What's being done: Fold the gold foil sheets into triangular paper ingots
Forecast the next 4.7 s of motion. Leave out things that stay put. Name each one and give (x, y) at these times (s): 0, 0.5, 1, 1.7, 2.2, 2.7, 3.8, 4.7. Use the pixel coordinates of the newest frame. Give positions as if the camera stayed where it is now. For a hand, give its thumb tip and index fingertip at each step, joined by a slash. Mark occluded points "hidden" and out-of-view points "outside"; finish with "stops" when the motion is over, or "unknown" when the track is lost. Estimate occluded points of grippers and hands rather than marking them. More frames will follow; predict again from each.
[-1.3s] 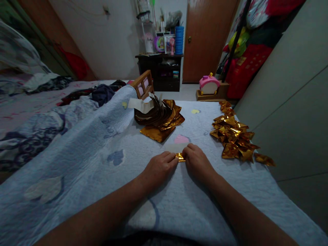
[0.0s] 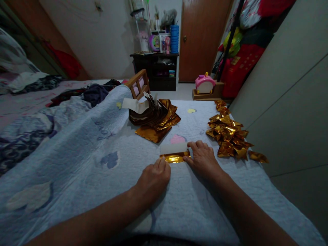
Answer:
left hand: (160, 170)/(167, 166) (160, 170)/(165, 169) (161, 168)/(164, 171) (171, 162)/(173, 161) (170, 159)/(173, 161) (172, 162)/(177, 158) (178, 163)/(177, 164) (179, 162)/(176, 164)
right hand: (186, 157)/(187, 147) (192, 156)/(190, 148) (179, 161)/(178, 162) (179, 161)/(178, 162) (181, 161)/(180, 160) (183, 164)/(179, 165) (184, 161)/(182, 165) (183, 159)/(186, 163)

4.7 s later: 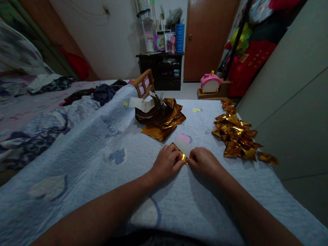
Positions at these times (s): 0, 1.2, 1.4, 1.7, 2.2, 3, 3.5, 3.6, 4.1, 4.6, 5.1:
gold foil sheet with white backing: (183, 153) (184, 153) (183, 153) (184, 153) (182, 151) (183, 146) (185, 150) (185, 154) (185, 163) (186, 164) (186, 165)
left hand: (184, 161)/(181, 162) (185, 160)/(182, 160) (184, 160)/(181, 160) (183, 161)/(182, 160) (182, 161)/(181, 156) (183, 160)/(169, 133) (179, 151)/(177, 140) (180, 154)/(180, 143) (179, 159)/(186, 150) (182, 162)/(188, 155) (184, 164)/(189, 158)
right hand: (188, 158)/(191, 162) (186, 159)/(190, 157) (187, 158)/(190, 154) (191, 160)/(188, 151) (189, 157)/(189, 146) (185, 156)/(184, 154) (185, 151)/(185, 140) (188, 147)/(188, 136) (189, 150)/(189, 149) (190, 153)/(188, 151) (190, 153)/(189, 154)

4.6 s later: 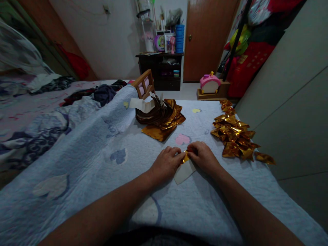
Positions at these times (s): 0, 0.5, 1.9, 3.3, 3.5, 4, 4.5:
right hand: (189, 153)/(188, 151) (189, 153)/(188, 154) (191, 153)/(188, 155) (192, 156)/(186, 159) (191, 157)/(186, 160) (194, 158)/(186, 159) (190, 153)/(189, 156)

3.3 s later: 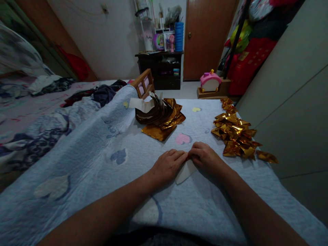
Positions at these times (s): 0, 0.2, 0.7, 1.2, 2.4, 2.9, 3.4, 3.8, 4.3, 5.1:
gold foil sheet with white backing: (187, 165) (187, 165) (187, 165) (187, 165) (189, 164) (187, 164) (184, 164) (185, 165) (182, 156) (180, 157)
left hand: (184, 164)/(189, 155) (183, 163)/(189, 156) (184, 165)/(190, 156) (183, 164)/(190, 156) (183, 165)/(189, 157) (183, 164)/(190, 157) (179, 162)/(188, 152) (181, 164)/(189, 153) (179, 152)/(181, 143) (177, 157)/(182, 149)
right hand: (192, 155)/(187, 158) (191, 156)/(187, 159) (195, 157)/(186, 158) (191, 152)/(189, 155) (195, 153)/(191, 143) (192, 152)/(193, 153) (191, 154)/(192, 155) (192, 150)/(189, 148) (189, 162)/(183, 154) (180, 165)/(177, 168)

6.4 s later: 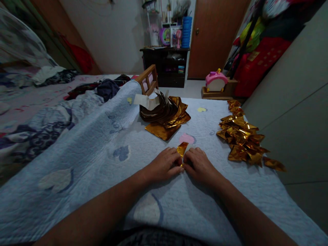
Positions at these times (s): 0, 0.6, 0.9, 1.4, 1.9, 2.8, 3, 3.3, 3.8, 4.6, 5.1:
left hand: (183, 169)/(180, 167) (182, 167)/(180, 166) (182, 167)/(180, 166) (182, 169)/(180, 166) (181, 167)/(182, 169) (175, 158)/(176, 162) (177, 160)/(176, 162) (183, 167)/(178, 164) (175, 158)/(174, 162) (185, 167)/(185, 166) (185, 162)/(184, 163)
right hand: (184, 164)/(185, 164) (185, 163)/(185, 163) (185, 163)/(186, 162) (192, 163)/(193, 152) (194, 153)/(189, 153) (192, 169)/(188, 161) (192, 167)/(188, 163) (191, 166)/(188, 164) (194, 166)/(187, 163) (192, 164)/(190, 163) (188, 162)/(187, 163)

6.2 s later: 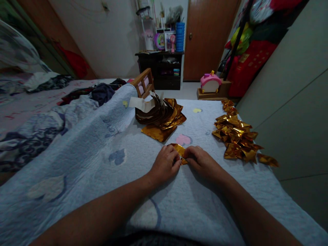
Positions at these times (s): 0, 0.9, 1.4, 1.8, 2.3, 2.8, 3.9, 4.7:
left hand: (179, 160)/(179, 162) (179, 161)/(180, 161) (178, 161)/(181, 161) (179, 163)/(182, 163) (180, 167)/(182, 163) (182, 161)/(183, 161) (171, 157)/(172, 159) (171, 153)/(173, 154)
right hand: (189, 159)/(185, 159) (184, 160)/(179, 155) (188, 161)/(179, 149) (193, 164)/(184, 156) (185, 162)/(184, 164) (184, 162)/(182, 161) (190, 158)/(186, 160) (189, 157)/(188, 161)

